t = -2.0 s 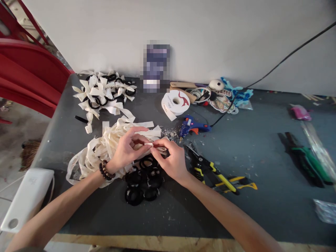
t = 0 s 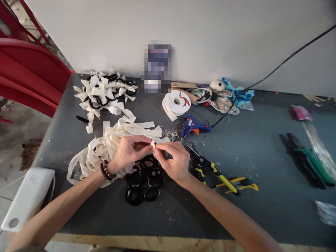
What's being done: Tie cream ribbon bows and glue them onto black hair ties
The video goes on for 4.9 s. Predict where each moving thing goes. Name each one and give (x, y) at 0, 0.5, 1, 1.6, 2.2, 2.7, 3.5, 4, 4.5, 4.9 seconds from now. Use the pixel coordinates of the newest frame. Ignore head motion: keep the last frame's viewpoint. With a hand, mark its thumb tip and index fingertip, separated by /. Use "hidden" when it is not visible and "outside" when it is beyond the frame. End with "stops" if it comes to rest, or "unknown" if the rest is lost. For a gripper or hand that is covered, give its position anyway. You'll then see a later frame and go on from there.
left hand: (152, 147)/(153, 144) (151, 148)/(148, 150) (152, 148)/(153, 144) (154, 149)/(153, 148) (156, 151)/(151, 151) (152, 145)/(153, 144) (149, 148)/(143, 143) (151, 148)/(139, 147) (152, 149)/(142, 146) (149, 147)/(148, 141)
right hand: (156, 147)/(154, 150) (156, 148)/(157, 155) (157, 147)/(156, 150) (157, 146)/(155, 147) (156, 147)/(155, 150) (158, 145)/(156, 147) (152, 149)/(151, 148) (155, 147)/(153, 147) (156, 145)/(156, 143) (155, 147)/(156, 147)

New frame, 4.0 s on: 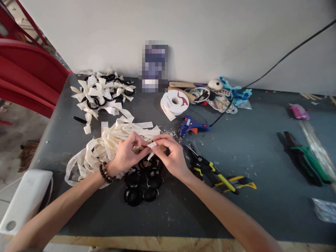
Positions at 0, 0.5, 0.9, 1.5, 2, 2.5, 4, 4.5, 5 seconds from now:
left hand: (149, 148)/(137, 147) (150, 149)/(140, 146) (148, 147)/(146, 141) (149, 147)/(151, 143) (147, 146)/(151, 143) (153, 150)/(150, 142) (149, 147)/(147, 148) (151, 148)/(147, 150) (144, 137)/(146, 146)
right hand: (153, 147)/(151, 147) (155, 146)/(155, 143) (153, 147)/(154, 147) (153, 147)/(154, 142) (153, 148)/(158, 137) (156, 144)/(161, 137) (153, 148)/(156, 140) stops

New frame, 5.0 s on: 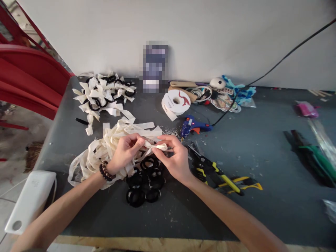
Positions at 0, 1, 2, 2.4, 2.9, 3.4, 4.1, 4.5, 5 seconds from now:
cream ribbon bow: (154, 146) (153, 145) (150, 141) (148, 138) (148, 138) (145, 135) (151, 137) (159, 144) (156, 145)
left hand: (146, 138)/(148, 146) (153, 146)/(153, 135) (145, 136)/(145, 127) (149, 141)/(144, 128) (147, 139)/(141, 130) (144, 138)/(136, 134) (141, 134)/(146, 131) (149, 144)/(150, 142) (150, 143)/(150, 144)
right hand: (154, 149)/(158, 140) (157, 145)/(160, 138) (153, 148)/(158, 140) (159, 143)/(162, 138) (179, 136)/(172, 138) (171, 138)/(168, 146) (178, 139)/(170, 142) (161, 146)/(165, 131) (155, 149)/(160, 136)

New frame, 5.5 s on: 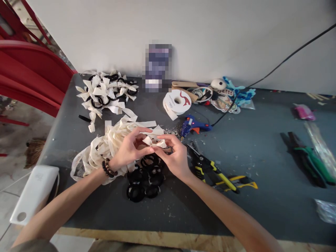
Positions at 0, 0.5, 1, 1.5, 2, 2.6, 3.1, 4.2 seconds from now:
cream ribbon bow: (154, 143) (154, 145) (154, 144) (157, 144) (159, 150) (162, 157) stops
blue hot glue gun: (194, 125) (194, 125) (194, 125) (194, 125) (193, 126) (209, 128) (188, 131) (179, 132)
left hand: (156, 149)/(152, 133) (156, 149)/(151, 132) (155, 144)/(149, 127) (157, 151)/(154, 134) (149, 149)/(156, 153) (153, 156)/(156, 158) (154, 158)/(154, 161) (154, 159)/(155, 161)
right hand: (153, 148)/(157, 139) (161, 142)/(160, 145) (174, 138)/(166, 134) (191, 122)/(184, 121) (191, 132)/(197, 123) (211, 132)/(216, 130) (191, 138)/(199, 135) (187, 138)/(189, 139)

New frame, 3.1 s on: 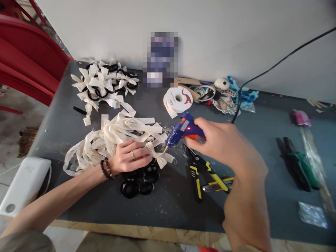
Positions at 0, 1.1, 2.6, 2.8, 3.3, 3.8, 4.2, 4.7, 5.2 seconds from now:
cream ribbon bow: (159, 156) (159, 155) (157, 143) (156, 140) (155, 141) (155, 141) (155, 140) (156, 141) (159, 148)
blue hot glue gun: (186, 130) (177, 131) (193, 122) stops
black hair tie: hidden hidden hidden hidden hidden (151, 157) (151, 156) (172, 168) (162, 137)
left hand: (150, 156)/(150, 159) (150, 157)/(151, 159) (145, 144)/(146, 149) (146, 144)/(145, 149) (143, 140)/(142, 147) (143, 140)/(143, 145) (142, 140)/(143, 145) (143, 141)/(143, 146) (144, 143)/(147, 150)
right hand: (189, 137)/(197, 135) (185, 137)/(187, 139) (196, 127)/(202, 126) (193, 127)/(199, 122) (169, 156)/(166, 157) (161, 154)/(154, 159) (161, 159)/(158, 164) (177, 183)/(189, 188) (162, 143)/(165, 139)

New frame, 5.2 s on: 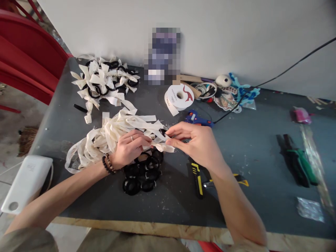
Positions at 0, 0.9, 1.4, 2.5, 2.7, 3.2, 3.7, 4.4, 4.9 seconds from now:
cream ribbon bow: (161, 146) (158, 148) (159, 149) (157, 152) (157, 153) (157, 154) (156, 155) (157, 157) (158, 157)
black hair tie: (164, 134) (158, 138) (160, 137) (162, 141) (162, 141) (161, 144) stops
left hand: (146, 141)/(149, 148) (143, 141)/(152, 149) (142, 141)/(151, 148) (144, 144)/(151, 149) (144, 144)/(151, 150) (147, 149)/(152, 152) (149, 151)/(152, 153) (151, 155)/(153, 154) (151, 154)/(156, 153)
right hand: (164, 140)/(167, 136) (160, 143)/(156, 143) (161, 143)/(157, 145) (162, 148)/(164, 158) (162, 148)/(164, 159) (163, 150)/(165, 162) (164, 151)/(165, 164) (166, 151)/(168, 163) (167, 151)/(168, 163)

